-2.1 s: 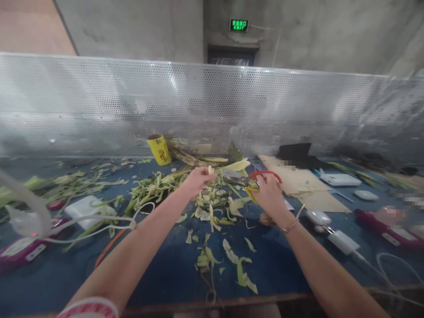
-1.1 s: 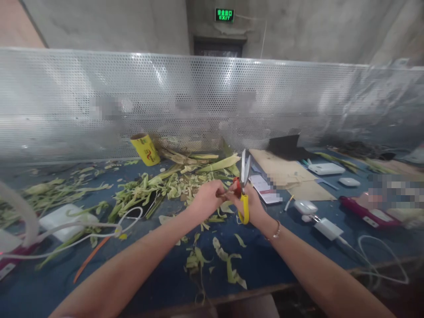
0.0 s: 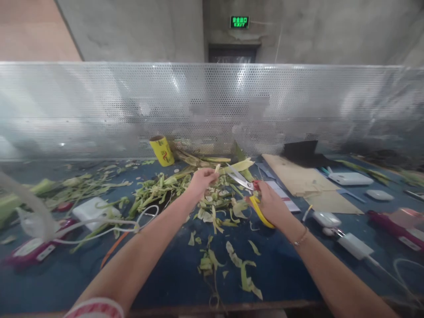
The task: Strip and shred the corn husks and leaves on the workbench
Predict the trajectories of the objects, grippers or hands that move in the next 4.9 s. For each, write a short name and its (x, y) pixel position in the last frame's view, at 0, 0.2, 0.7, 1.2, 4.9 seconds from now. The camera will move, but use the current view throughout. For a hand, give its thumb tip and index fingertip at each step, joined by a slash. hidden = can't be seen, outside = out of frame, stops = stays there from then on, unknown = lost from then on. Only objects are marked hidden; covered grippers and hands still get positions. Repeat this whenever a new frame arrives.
scissors with red and yellow handles: (252, 192) (249, 195) (250, 196) (251, 196) (243, 201)
small folded pale corn husk piece: (217, 170) (217, 170) (224, 179) (224, 179) (207, 189)
left hand: (221, 174)/(218, 176) (220, 174)/(218, 175) (228, 183)/(225, 182) (231, 183)/(226, 185) (214, 193)/(208, 192)
right hand: (246, 196)/(252, 188) (244, 198)/(250, 191) (246, 198)/(249, 192) (246, 199)/(249, 198) (386, 200)/(328, 208)

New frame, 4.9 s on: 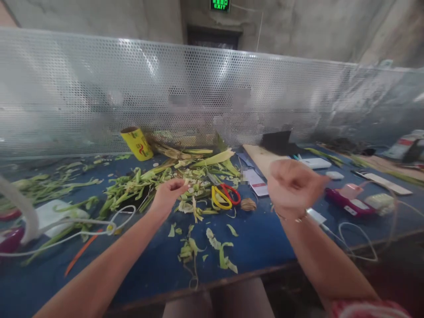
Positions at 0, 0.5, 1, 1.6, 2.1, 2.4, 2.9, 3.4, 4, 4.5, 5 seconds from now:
scissors with red and yellow handles: (221, 192) (219, 193) (220, 197) (220, 198) (220, 198) (221, 198) (218, 204) stops
small folded pale corn husk piece: (186, 183) (189, 185) (191, 188) (186, 187) (188, 187) (188, 187) (196, 193) (197, 197) (197, 194) stops
left hand: (192, 186)/(188, 185) (192, 190)/(188, 188) (193, 193)/(190, 194) (190, 191)/(187, 191) (190, 191)/(187, 192) (191, 191)/(188, 191) (199, 199)/(196, 200) (201, 203)/(199, 206) (199, 200)/(199, 201) (195, 197)/(195, 199) (195, 194)/(195, 197)
right hand: (328, 179)/(289, 191) (220, 195)/(224, 195) (223, 198)/(222, 198) (222, 200)/(224, 199) (222, 199)/(226, 200) (223, 199)/(226, 199) (201, 203)/(195, 188) (201, 199)/(197, 200) (202, 198)/(198, 201) (199, 195)/(197, 197) (199, 196)/(196, 195)

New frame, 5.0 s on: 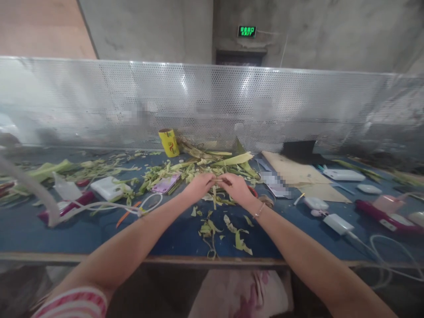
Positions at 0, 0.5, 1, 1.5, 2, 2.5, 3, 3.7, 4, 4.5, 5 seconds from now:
small folded pale corn husk piece: (217, 179) (228, 178) (227, 179) (226, 179) (221, 176) (225, 179) (226, 181) (230, 177) (230, 177) (227, 183) (229, 184)
pale green corn husk strip: hidden hidden (218, 199) (218, 185) (217, 181) (222, 186) (224, 190) (224, 187) (225, 188) (223, 189) (224, 193)
left hand: (215, 181)/(215, 185) (208, 185)/(221, 182) (218, 205)/(224, 200) (222, 189)/(221, 184) (222, 184)/(218, 179) (230, 191)/(225, 185) (234, 198)/(232, 188) (231, 194)/(227, 184) (233, 195)/(227, 193) (235, 196)/(233, 185) (235, 199)/(235, 189)
right hand: (219, 182)/(217, 182) (230, 178)/(230, 180) (229, 181)/(229, 182) (231, 177)/(232, 179) (230, 178)/(230, 180) (229, 178)/(226, 179) (229, 179)/(224, 179) (233, 175)/(231, 177) (234, 175)/(232, 177) (229, 178)/(227, 180) (226, 182)/(223, 183)

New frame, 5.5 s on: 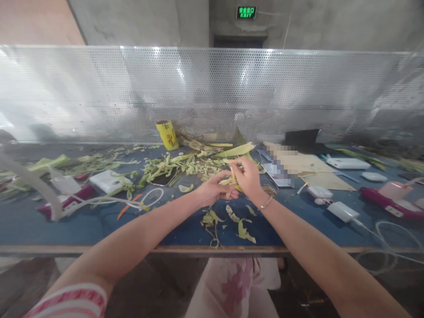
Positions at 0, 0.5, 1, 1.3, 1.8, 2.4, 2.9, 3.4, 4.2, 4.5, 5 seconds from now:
small folded pale corn husk piece: (233, 175) (232, 177) (235, 178) (232, 174) (227, 169) (225, 166) (224, 169) (227, 168) (226, 173) (224, 171) (222, 167)
pale green corn husk strip: (227, 181) (227, 185) (230, 186) (227, 183) (223, 176) (220, 172) (223, 175) (223, 175) (223, 176) (221, 174) (222, 172)
left hand: (236, 188)/(235, 176) (234, 193)/(235, 182) (236, 195)/(237, 185) (235, 188)/(236, 181) (230, 181)/(228, 174) (229, 175)/(225, 171) (233, 181)/(227, 171) (233, 182)/(226, 171) (229, 179)/(228, 178) (227, 175)/(227, 174) (226, 168)/(218, 176)
right hand: (233, 164)/(229, 165) (231, 167)/(231, 167) (233, 171)/(233, 170) (233, 174)/(232, 172) (236, 165)/(237, 167) (232, 166)/(231, 167) (229, 167)/(230, 167) (231, 165)/(231, 166) (232, 164)/(233, 166) (231, 165)/(227, 163) (238, 160)/(233, 162)

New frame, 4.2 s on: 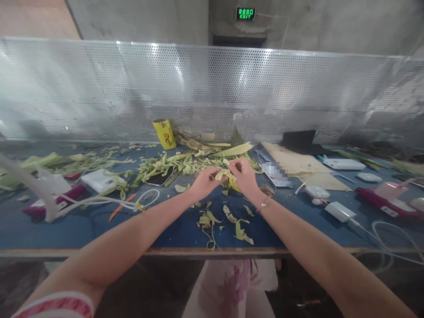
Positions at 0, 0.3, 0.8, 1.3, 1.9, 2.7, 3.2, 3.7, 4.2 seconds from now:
pale green corn husk strip: (221, 176) (219, 174) (220, 171) (221, 171) (218, 172) (217, 175) (221, 182) stops
left hand: (227, 179)/(225, 178) (225, 175)/(224, 174) (223, 167)/(216, 175) (221, 167)/(219, 180) (220, 174)/(217, 176) (214, 164)/(223, 175) (219, 172)/(223, 174) (225, 168)/(225, 175) (226, 170)/(225, 175)
right hand: (229, 163)/(231, 166) (229, 165)/(224, 163) (236, 160)/(231, 162) (237, 160)/(230, 156) (232, 162)/(227, 162) (234, 162)/(231, 168) (228, 164)/(225, 168) (224, 165)/(220, 167) (228, 164)/(226, 168)

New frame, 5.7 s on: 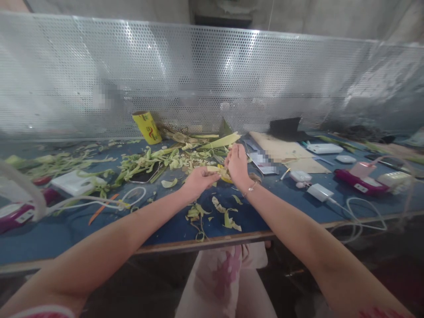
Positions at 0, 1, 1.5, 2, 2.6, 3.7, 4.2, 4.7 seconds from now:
small folded pale corn husk piece: (215, 170) (214, 173) (215, 177) (219, 178) hidden (215, 165) stops
pale green corn husk strip: (213, 170) (212, 174) hidden hidden hidden (216, 178) stops
left hand: (224, 176)/(219, 179) (218, 182)/(211, 185) (222, 183)/(222, 187) (225, 183)/(222, 188) unknown
right hand: (234, 144)/(231, 150) (218, 155)/(215, 158) (217, 152)/(216, 158) (225, 142)/(224, 151) (229, 141)/(226, 151) (216, 153)/(214, 156) (217, 151)/(216, 154) (219, 151)/(218, 154)

